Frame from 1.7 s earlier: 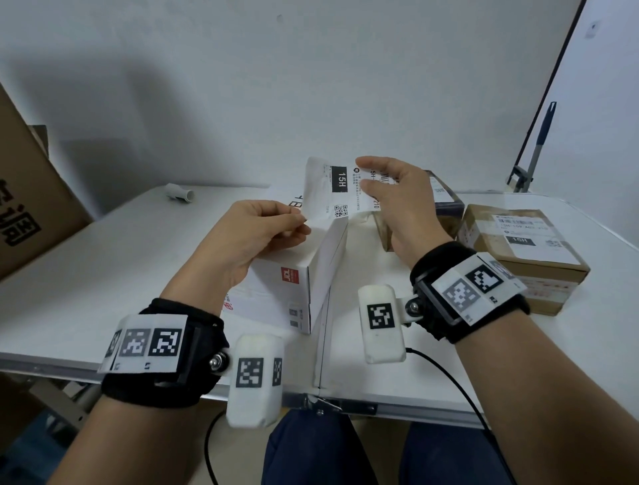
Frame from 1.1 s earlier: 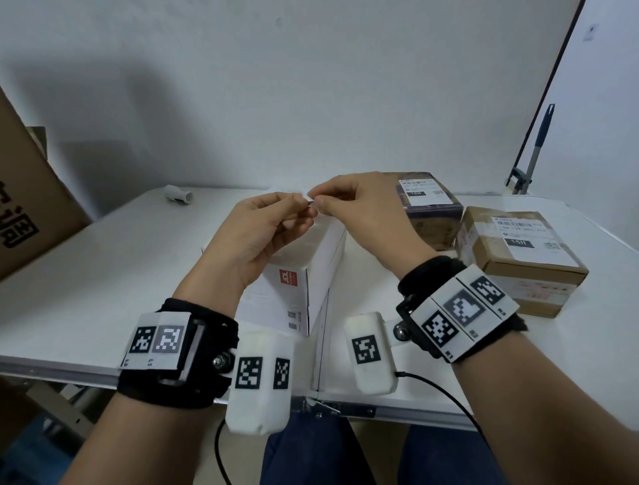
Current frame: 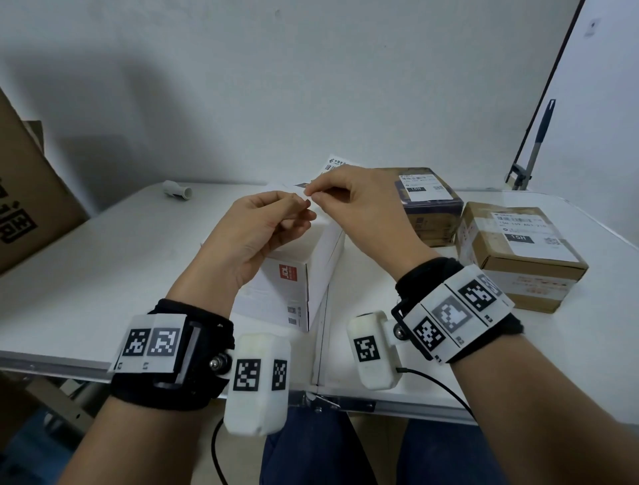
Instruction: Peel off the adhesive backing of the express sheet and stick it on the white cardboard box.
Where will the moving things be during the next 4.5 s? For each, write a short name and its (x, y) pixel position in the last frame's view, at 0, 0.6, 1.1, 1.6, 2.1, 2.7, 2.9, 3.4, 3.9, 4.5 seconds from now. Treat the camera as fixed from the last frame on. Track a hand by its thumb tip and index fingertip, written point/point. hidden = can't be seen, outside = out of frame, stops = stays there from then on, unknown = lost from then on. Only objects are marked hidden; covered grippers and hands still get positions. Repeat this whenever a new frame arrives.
white printed express label: (327, 172) (329, 168) (307, 195) (308, 204) (315, 206) (324, 196) (331, 199) (344, 192) (326, 182) (337, 160)
white backing paper: hidden hidden hidden hidden hidden hidden (319, 186) (296, 182) (245, 174) hidden
left hand: (304, 201)/(308, 206) (306, 202)/(311, 207) (307, 199)/(310, 206) (309, 211)/(310, 217) (300, 211)/(299, 214) (326, 190)/(318, 196) (317, 186)/(311, 189) (276, 163)/(273, 171) (210, 170)/(206, 172) (220, 174)/(226, 156)
right hand: (318, 191)/(307, 190) (315, 193)/(308, 194) (310, 194)/(308, 201) (320, 207)/(314, 214) (330, 203)/(334, 204) (318, 190)/(319, 196) (332, 185)/(336, 191) (366, 186)/(368, 187) (365, 183)/(367, 179) (349, 157)/(348, 158)

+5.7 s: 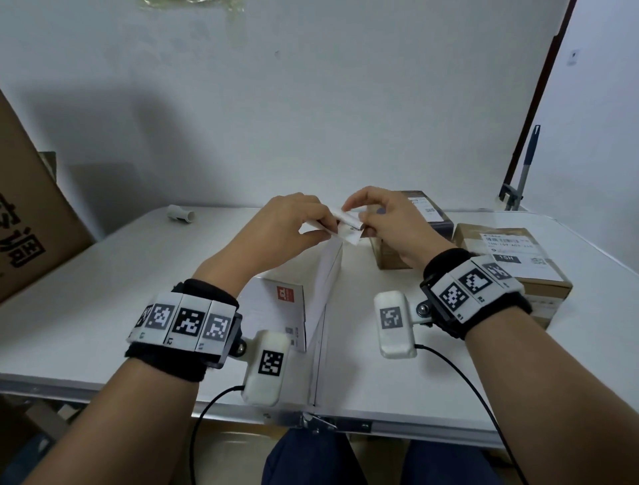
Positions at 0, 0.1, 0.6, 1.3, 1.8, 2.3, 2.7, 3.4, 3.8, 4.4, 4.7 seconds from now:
white printed express label: (344, 225) (344, 231) (320, 225) (296, 230) (295, 240) (298, 243) (304, 243) (292, 242) (296, 252) (296, 242) (297, 240)
left hand: (326, 234)/(333, 229) (325, 236)/(332, 231) (305, 241)/(311, 235) (275, 257)/(285, 250) (279, 258)/(285, 254) (276, 260)/(289, 257) (272, 238)/(292, 253) (310, 253)/(296, 223) (308, 257)/(272, 216) stops
right hand: (362, 216)/(345, 208) (357, 220)/(337, 220) (346, 205)/(330, 203) (314, 210)/(309, 215) (312, 219)/(311, 220) (316, 224)/(314, 223) (316, 224)/(315, 219) (309, 225)/(278, 219) (281, 236)/(278, 221) (296, 222)/(291, 206) (304, 219)/(299, 203)

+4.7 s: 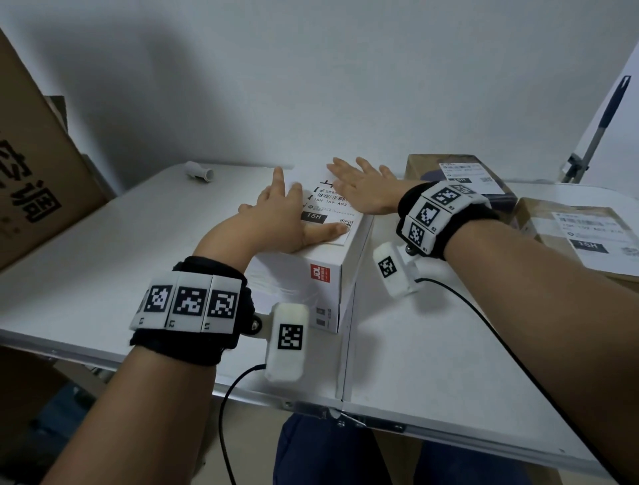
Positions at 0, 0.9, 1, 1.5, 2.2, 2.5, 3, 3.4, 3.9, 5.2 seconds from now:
white printed express label: (327, 209) (333, 210) (336, 211) (325, 225) (328, 223) (329, 224) (335, 211) (329, 213) (318, 216) (356, 200)
white cardboard box: (313, 254) (312, 250) (314, 249) (311, 260) (315, 260) (317, 259) (320, 247) (314, 248) (314, 251) (332, 243)
left hand: (343, 229)/(299, 183) (340, 230)/(306, 180) (337, 233)/(309, 179) (327, 248)/(306, 176) (329, 245)/(304, 182) (329, 245)/(305, 182) (343, 233)/(309, 170) (320, 267)/(310, 189) (319, 273)/(293, 189) (370, 260)/(305, 189)
right hand: (337, 184)/(331, 165) (370, 179)/(370, 163) (378, 174)/(378, 156) (315, 197)/(317, 174) (328, 189)/(339, 171) (343, 191)/(359, 170) (361, 174)/(365, 149) (331, 191)/(335, 174) (324, 209)/(327, 183) (354, 250)/(354, 217)

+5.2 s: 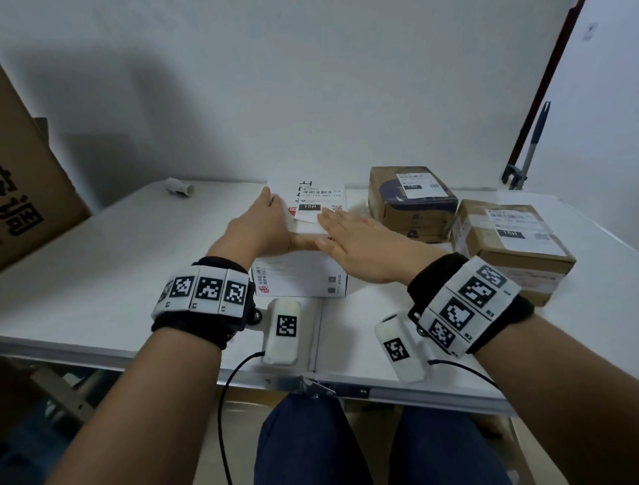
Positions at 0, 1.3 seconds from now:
left hand: (330, 246)/(277, 194) (312, 251)/(286, 195)
right hand: (319, 240)/(319, 215) (294, 208)/(299, 190)

